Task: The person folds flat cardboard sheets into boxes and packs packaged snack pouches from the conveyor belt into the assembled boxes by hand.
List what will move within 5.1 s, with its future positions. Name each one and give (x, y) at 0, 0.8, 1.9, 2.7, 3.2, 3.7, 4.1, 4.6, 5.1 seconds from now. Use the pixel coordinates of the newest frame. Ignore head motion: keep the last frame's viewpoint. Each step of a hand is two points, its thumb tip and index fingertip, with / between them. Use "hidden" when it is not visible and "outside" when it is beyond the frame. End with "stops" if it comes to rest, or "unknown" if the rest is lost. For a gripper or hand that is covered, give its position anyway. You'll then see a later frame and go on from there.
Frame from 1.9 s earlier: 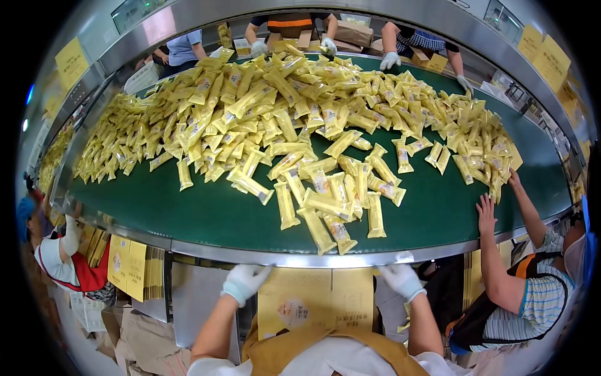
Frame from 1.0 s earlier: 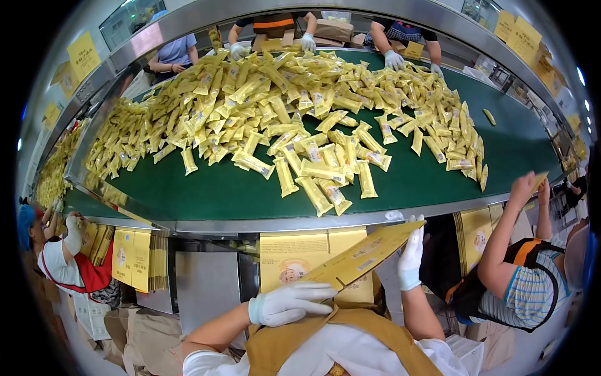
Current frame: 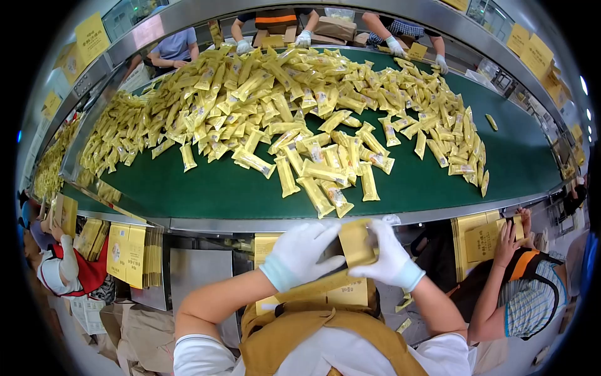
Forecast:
yellow cardboard box: (333, 263) (336, 265) (308, 271) (283, 262) stops
bunch of yellow snack pouches: hidden hidden hidden hidden (315, 188) (328, 196) (317, 192) (302, 169) (312, 192)
bunch of yellow snack pouches: hidden hidden hidden hidden (273, 189) (257, 215) (268, 195) (224, 176) (238, 190)
left hand: (332, 262)/(338, 232) (290, 251)/(309, 245) (286, 260)/(280, 249) (308, 185)/(307, 162) (282, 190)/(272, 167) (254, 225)/(264, 208) (263, 202)/(275, 188) (234, 173)/(218, 170) (252, 203)/(238, 172)
right hand: (351, 276)/(368, 223) (379, 252)/(394, 223) (325, 274)/(343, 236) (319, 201)/(333, 168) (319, 198)/(316, 167) (344, 199)/(343, 185) (330, 202)/(334, 194) (307, 182)/(310, 171) (314, 213)/(316, 178)

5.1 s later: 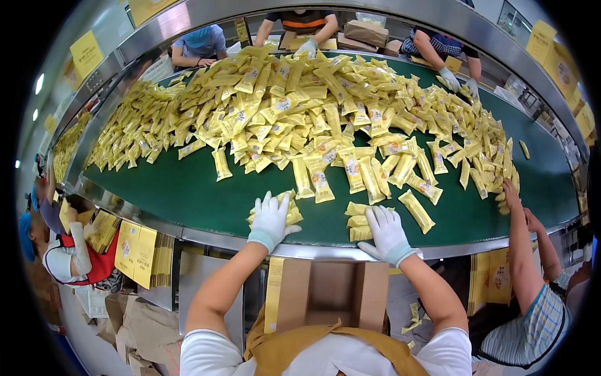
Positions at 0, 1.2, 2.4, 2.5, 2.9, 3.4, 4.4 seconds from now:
bunch of yellow snack pouches: (364, 222) (374, 224) (323, 293) (313, 299) (304, 315) (303, 316) (302, 307)
bunch of yellow snack pouches: (280, 211) (330, 181) (258, 234) (269, 242) (329, 289) (326, 286) (305, 276)
left hand: (295, 226)/(282, 190) (354, 178)/(339, 169) (217, 223)/(261, 216) (224, 230)/(274, 223) (324, 300)/(330, 269) (319, 293)/(327, 269) (327, 155)/(317, 138)
right hand: (363, 244)/(371, 208) (368, 244)/(375, 215) (325, 324)/(321, 277) (318, 324)/(313, 285) (303, 331)/(305, 307) (304, 326)/(305, 310) (422, 194)/(434, 182)

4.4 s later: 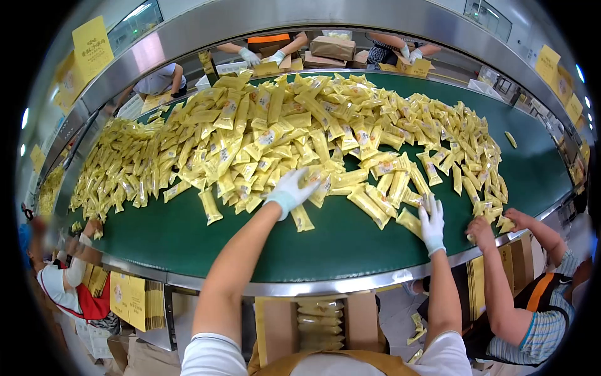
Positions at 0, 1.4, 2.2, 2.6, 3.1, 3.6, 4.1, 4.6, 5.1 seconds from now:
bunch of yellow snack pouches: hidden (336, 254) (358, 222) (362, 239) (281, 252) (343, 252) (343, 249) (346, 250) (361, 263)
bunch of yellow snack pouches: hidden (294, 232) (266, 237) (268, 255) (228, 244) (294, 215) (285, 249) (290, 247) (237, 241)
left hand: (319, 187)/(307, 169) (294, 251)/(287, 233) (258, 248)/(256, 236) (275, 274)/(254, 237) (238, 251)/(222, 233) (298, 229)/(288, 211) (281, 277)/(275, 241) (294, 273)/(281, 238) (236, 235)/(239, 226)
right hand: (420, 210)/(430, 196) (340, 271)/(350, 254) (367, 235)/(367, 223) (355, 264)/(372, 228) (278, 280)/(291, 248) (335, 282)/(335, 249) (336, 278)/(342, 249) (338, 276)/(343, 242) (354, 270)/(338, 259)

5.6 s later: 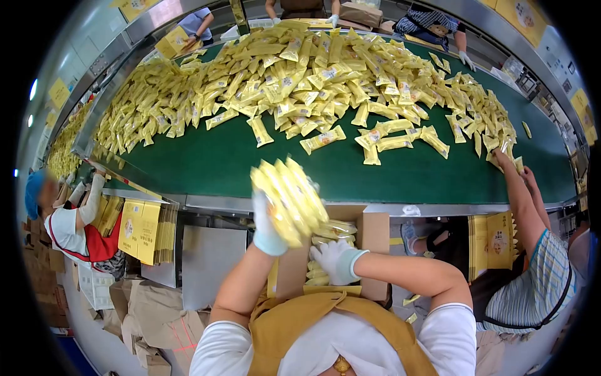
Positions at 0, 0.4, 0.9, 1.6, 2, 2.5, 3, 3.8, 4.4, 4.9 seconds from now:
bunch of yellow snack pouches: (321, 266) (322, 283) (326, 271) (318, 267) stops
bunch of yellow snack pouches: (289, 201) (340, 237) (333, 236) (317, 232) stops
bunch of yellow snack pouches: hidden hidden hidden hidden (361, 167) (362, 170) (366, 174) (341, 173) (367, 156) (362, 173)
bunch of yellow snack pouches: hidden hidden hidden hidden hidden hidden (283, 156) (315, 157) (283, 156) (281, 170)
left hand: (256, 185)/(302, 173) (338, 245)/(344, 215) (325, 239)/(339, 219) (297, 111)/(301, 93) (271, 136)/(276, 124) (286, 151)/(284, 146) (290, 178)/(281, 163) (321, 181)/(308, 167) (286, 178)/(280, 166) (288, 194)/(287, 165)
right hand: (332, 276)/(315, 248) (333, 280)/(322, 268) (338, 263)/(332, 253) (353, 141)/(360, 126) (347, 154)/(358, 139) (369, 156)/(384, 146) (367, 170)/(371, 152) (335, 182)/(351, 171) (374, 163)/(379, 158) (359, 189)/(370, 153)

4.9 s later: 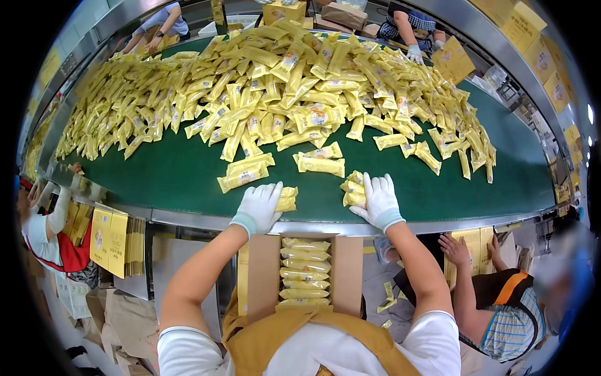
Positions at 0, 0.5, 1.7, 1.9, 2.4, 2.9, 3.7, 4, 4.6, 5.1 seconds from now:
yellow cardboard box: (305, 274) (305, 274) (300, 275) (314, 300) (322, 256) (305, 216) outside hidden hidden hidden
yellow cardboard box: (243, 280) (243, 280) (243, 280) (243, 280) (243, 280) (243, 280) (243, 280) (243, 280) (271, 277) (300, 296)
bunch of yellow snack pouches: (357, 192) (329, 245) (300, 292) (300, 292) (300, 292) (300, 292) hidden hidden hidden hidden
bunch of yellow snack pouches: (283, 198) (231, 208) (359, 324) (359, 324) (359, 324) (359, 324) hidden hidden hidden hidden
left hand: (279, 215)/(279, 183) (254, 213)/(240, 178) (308, 318)/(309, 273) (292, 315)/(303, 286) (254, 258)/(254, 243) (283, 235)/(281, 220) outside (249, 112)/(255, 81) (228, 248)/(214, 241) (233, 342)/(264, 338)
right hand: (354, 209)/(368, 173) (336, 272)/(339, 229) (306, 241)/(315, 230) (325, 260)/(324, 252) (362, 222)/(365, 223) (360, 195)/(366, 202) outside (349, 73)/(353, 51) (322, 253)/(337, 248) (388, 261)/(396, 242)

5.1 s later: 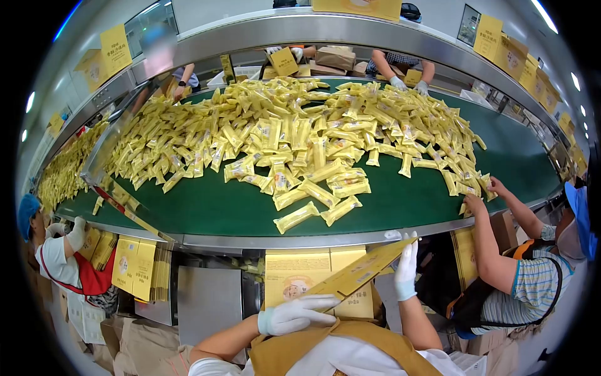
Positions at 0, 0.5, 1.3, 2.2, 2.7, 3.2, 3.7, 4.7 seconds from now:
yellow cardboard box: (357, 274) (350, 286) (329, 267) (321, 279) (317, 281) (308, 280) (304, 273) (304, 273)
bunch of yellow snack pouches: hidden hidden hidden hidden hidden hidden (339, 181) (356, 193)
bunch of yellow snack pouches: hidden hidden hidden hidden hidden hidden (279, 176) (276, 193)
left hand: (307, 320)/(332, 315) (307, 321)/(313, 310) (333, 291)/(332, 251) (285, 274)/(305, 275) (291, 276)/(290, 275) (272, 275)/(273, 265) (288, 185)/(281, 166) (272, 204)/(272, 188)
right hand: (416, 244)/(419, 232) (385, 269)/(384, 259) (344, 272)/(373, 227) (354, 275)/(366, 237) (333, 278)/(345, 243) (349, 268)/(355, 252) (337, 177)/(342, 164) (355, 199)/(363, 190)

